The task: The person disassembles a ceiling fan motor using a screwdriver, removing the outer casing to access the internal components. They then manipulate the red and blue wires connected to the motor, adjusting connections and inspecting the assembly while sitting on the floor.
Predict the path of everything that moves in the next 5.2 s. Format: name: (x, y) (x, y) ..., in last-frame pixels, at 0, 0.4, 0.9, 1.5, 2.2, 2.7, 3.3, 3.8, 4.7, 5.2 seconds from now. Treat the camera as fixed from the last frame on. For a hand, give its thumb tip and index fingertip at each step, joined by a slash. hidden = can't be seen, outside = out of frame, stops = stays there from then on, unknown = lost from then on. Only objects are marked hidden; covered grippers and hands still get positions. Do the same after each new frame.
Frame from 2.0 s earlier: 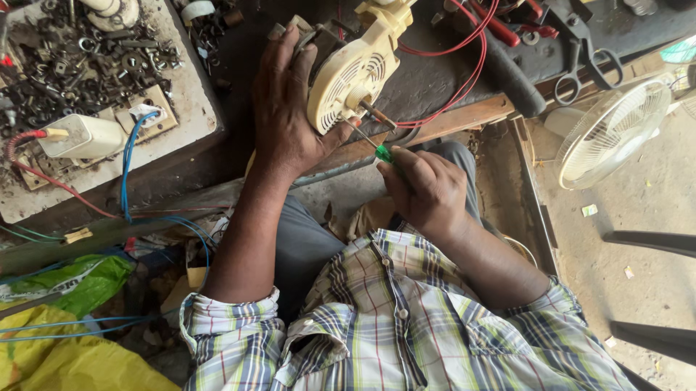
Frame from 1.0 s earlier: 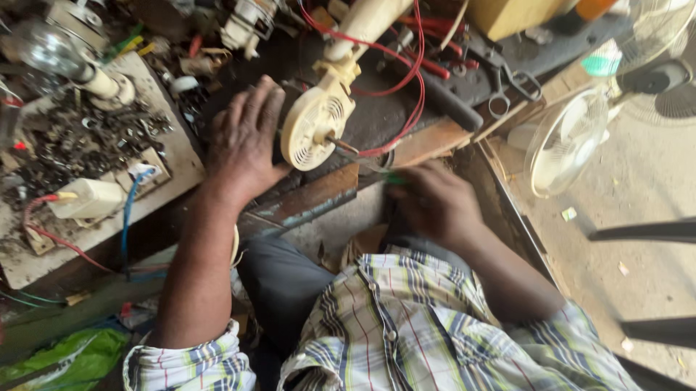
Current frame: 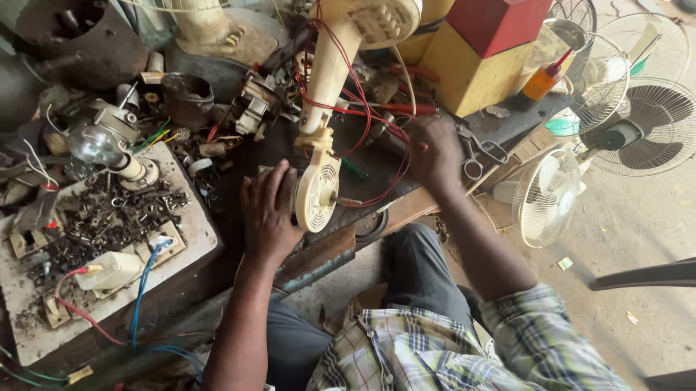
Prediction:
red-handled screwdriver: hidden hidden (474, 152) (375, 235) (370, 230) (374, 213) (373, 217) (373, 220) (390, 225) (360, 216)
left hand: (314, 212)/(291, 171) (315, 215)/(289, 172) (313, 213)/(280, 165) (326, 214)/(281, 158) (320, 207)/(277, 166) (321, 206)/(278, 166) (327, 207)/(281, 165) (321, 210)/(282, 170) (319, 210)/(311, 166) (348, 217)/(317, 169)
right hand: (414, 134)/(412, 129) (422, 121)/(412, 108) (494, 179)/(501, 172) (398, 252)/(393, 234) (391, 250)/(385, 225) (396, 231)/(387, 208) (391, 225)/(391, 222) (388, 230)/(405, 228) (399, 239)/(424, 217) (384, 211)/(387, 187)

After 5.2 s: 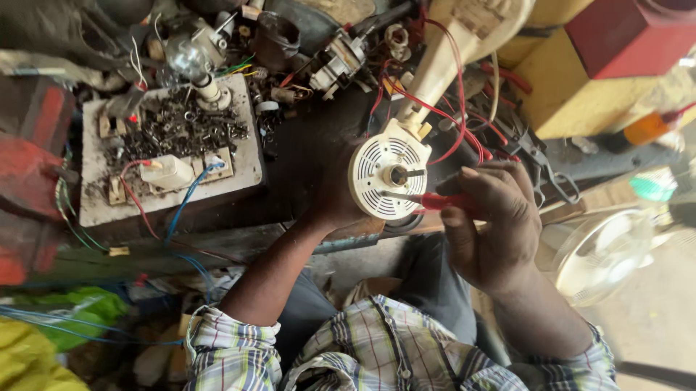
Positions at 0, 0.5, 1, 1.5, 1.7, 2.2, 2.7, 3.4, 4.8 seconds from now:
cream table fan with motor housing: (388, 172) (401, 168) (408, 173) (407, 173) (409, 174) (409, 178) (405, 180) (402, 164) (399, 159)
red-handled screwdriver: (433, 201) (435, 183) (457, 201) (450, 198) (455, 214) (442, 196) (444, 190) (464, 197) (449, 173)
left hand: (405, 200)/(394, 145) (408, 197)/(397, 143) (412, 198)/(401, 146) (413, 191)/(403, 148) (413, 198)/(403, 150) (410, 201)/(405, 152) (409, 206)/(404, 156) (405, 190)/(396, 135) (405, 178)/(395, 132)
right hand: (457, 205)/(473, 183) (578, 244)/(509, 213) (540, 215)/(539, 234) (519, 190)/(538, 224) (546, 219)/(561, 240) (534, 216)/(533, 229) (545, 232)/(509, 214) (596, 234)/(550, 209) (544, 218)/(512, 204)

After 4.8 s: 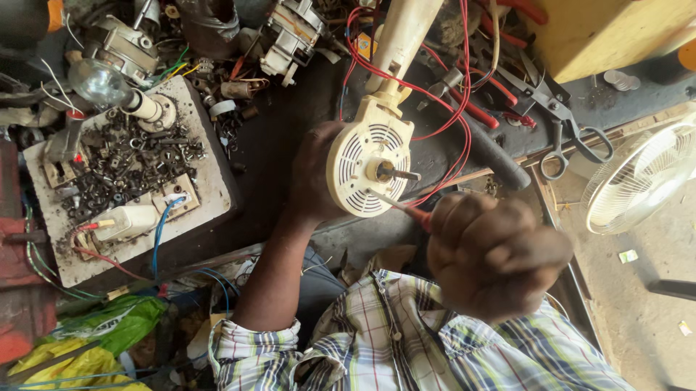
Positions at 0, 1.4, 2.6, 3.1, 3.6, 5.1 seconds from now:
red-handled screwdriver: (419, 216) (430, 217) (426, 219) (430, 222) (474, 221) (441, 211)
left hand: (383, 183)/(358, 133) (381, 186)/(358, 136) (381, 188)/(352, 134) (385, 195)/(352, 135) (380, 204)/(368, 153) (343, 207)/(349, 117)
right hand: (550, 283)/(504, 261) (582, 266)/(531, 262) (631, 285)/(533, 285) (670, 275)/(534, 280) (543, 229)/(536, 209) (476, 228)/(483, 216)

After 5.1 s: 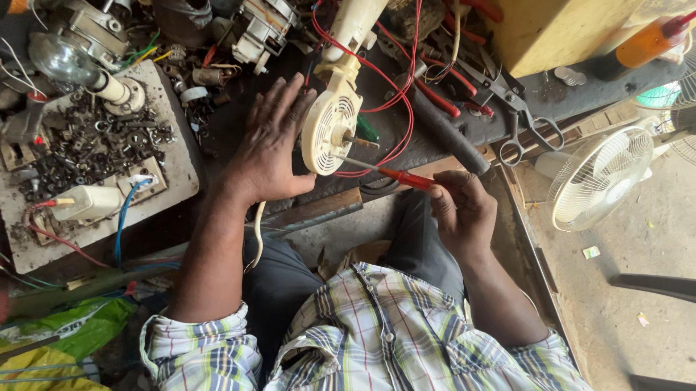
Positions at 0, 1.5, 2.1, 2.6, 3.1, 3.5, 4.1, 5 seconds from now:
cream table fan with motor housing: (329, 127) (322, 125) (322, 126) (322, 126) (322, 127) (321, 128) (319, 127) (316, 122)
left hand: (311, 181)/(310, 88) (324, 156)/(291, 97) (322, 159)/(289, 100) (322, 160)/(288, 103) (323, 163)/(289, 104) (322, 165)/(289, 106) (322, 164)/(287, 107) (324, 163)/(314, 151)
right hand: (431, 188)/(438, 179) (412, 195)/(417, 189) (414, 196)/(425, 188) (440, 184)/(450, 167) (448, 179)/(444, 165) (429, 195)/(442, 167) (429, 191)/(444, 165) (434, 177)/(439, 161)

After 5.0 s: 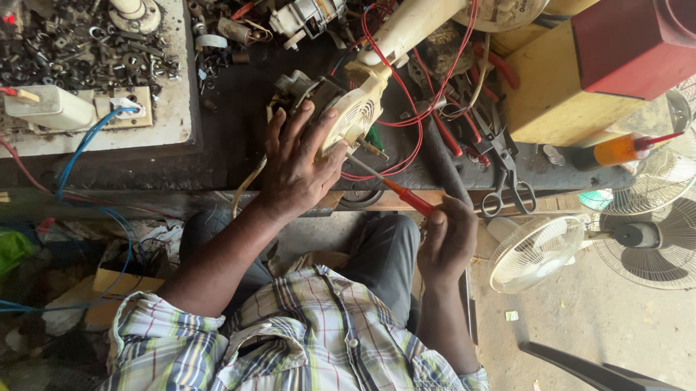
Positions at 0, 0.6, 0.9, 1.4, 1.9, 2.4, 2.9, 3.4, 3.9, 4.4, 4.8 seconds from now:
cream table fan with motor housing: (350, 117) (323, 132) (321, 136) (322, 141) (321, 140) (324, 137) (327, 156) stops
red-handled screwdriver: (401, 192) (403, 195) (400, 198) (404, 196) (404, 192) (366, 191) (402, 198) (443, 199) (440, 203) (450, 210) (453, 208)
left hand: (341, 158)/(341, 143) (342, 167)/(343, 152) (344, 165)/(344, 152) (345, 165)/(344, 151) (342, 163)/(341, 152) (338, 160)/(334, 158) (335, 177)/(340, 163) (327, 189)/(333, 178) (327, 186)/(325, 190) (312, 186)/(320, 178) (289, 183)/(302, 177)
right hand: (437, 211)/(446, 198) (446, 212)/(442, 206) (426, 226)/(443, 216) (431, 223)/(448, 213) (437, 213)/(443, 203) (385, 214)/(386, 209) (432, 214)/(439, 208) (481, 226)/(493, 219) (478, 230)/(488, 224) (487, 236)/(498, 230) (491, 236)/(501, 229)

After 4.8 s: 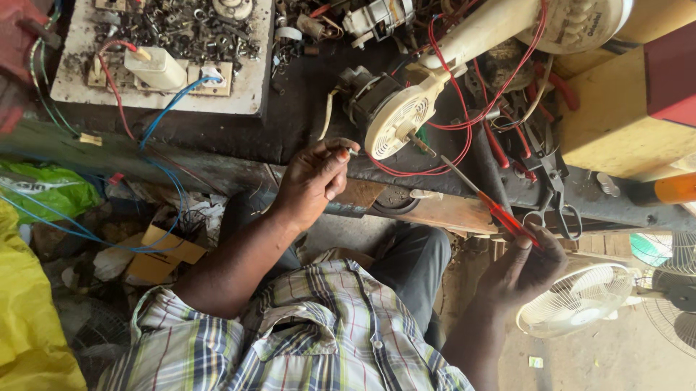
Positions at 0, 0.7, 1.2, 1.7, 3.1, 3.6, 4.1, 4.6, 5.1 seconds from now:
cream table fan with motor housing: (400, 119) (400, 119) (400, 119) (400, 119) (400, 119) (471, 108) (483, 116) (520, 149) (575, 125)
red-handled screwdriver: (494, 209) (495, 207) (514, 203) (540, 197) (520, 207) (513, 261) (475, 312) (495, 283) (519, 236)
left hand: (345, 154)/(357, 152) (191, 40)/(186, 42) (166, 20)/(165, 25) (134, 30)/(137, 35) (297, 70)/(292, 52) (452, 151)/(472, 91) (465, 146)/(491, 89) (462, 161)/(493, 102) (470, 177)/(499, 116)
right hand: (530, 239)/(540, 235) (531, 239)/(540, 237) (548, 232)/(555, 228) (523, 177)/(530, 175) (526, 205)/(538, 202) (548, 303)/(568, 304) (498, 349)/(515, 345) (511, 311)/(538, 310) (545, 278)/(574, 287)

